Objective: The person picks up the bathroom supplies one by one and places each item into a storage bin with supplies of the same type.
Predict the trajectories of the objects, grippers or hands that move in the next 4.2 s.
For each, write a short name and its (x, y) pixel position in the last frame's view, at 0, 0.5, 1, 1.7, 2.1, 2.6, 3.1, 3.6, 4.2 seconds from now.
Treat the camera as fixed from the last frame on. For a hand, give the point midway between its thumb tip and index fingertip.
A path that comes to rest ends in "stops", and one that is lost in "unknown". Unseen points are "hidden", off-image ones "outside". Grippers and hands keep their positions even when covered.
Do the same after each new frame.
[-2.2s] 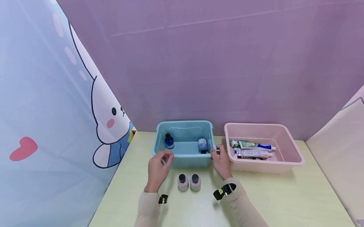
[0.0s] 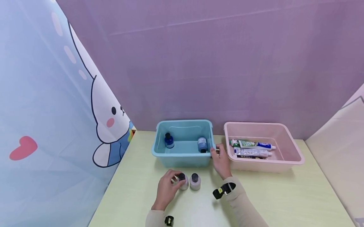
pale pink bottle with black cap: (183, 182) (181, 180) (180, 176) (178, 168) (178, 163) (178, 159) (178, 157) (176, 153) (176, 148)
left hand: (182, 178) (180, 176) (179, 171) (177, 162) (176, 158) (176, 153) (176, 150) (174, 146) (175, 141)

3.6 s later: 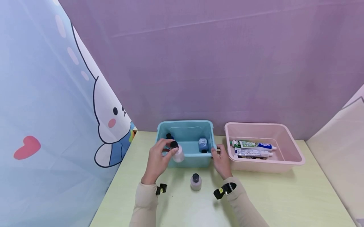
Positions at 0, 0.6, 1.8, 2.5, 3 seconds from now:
pale pink bottle with black cap: (177, 153) (177, 148) (176, 141) (176, 139) hidden
left hand: (175, 146) (176, 141) (176, 135) (175, 133) unknown

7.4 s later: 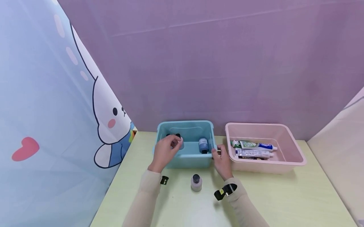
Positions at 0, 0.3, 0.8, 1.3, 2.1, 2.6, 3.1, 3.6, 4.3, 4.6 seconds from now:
pale pink bottle with black cap: (196, 183) (196, 183) (196, 183) (196, 183) (197, 182) (197, 182) (197, 183) (196, 179) (192, 168) (191, 165)
left hand: (180, 142) (179, 149) (184, 166) (191, 174) (197, 178) (197, 179) (198, 179) (196, 175) (191, 163) (190, 160)

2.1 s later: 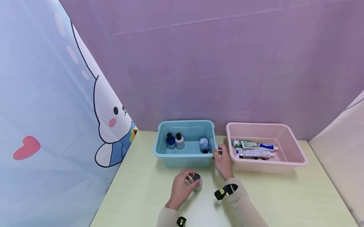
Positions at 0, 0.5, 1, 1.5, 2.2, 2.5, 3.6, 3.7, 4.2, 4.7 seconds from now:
pale pink bottle with black cap: (197, 182) (197, 182) (198, 182) (197, 179) (193, 167) (192, 164) (189, 148) (189, 147) (188, 143) (188, 141)
left hand: (197, 178) (198, 179) (198, 179) (196, 174) (192, 163) (190, 159) (188, 142) (188, 140) (187, 136) (188, 135)

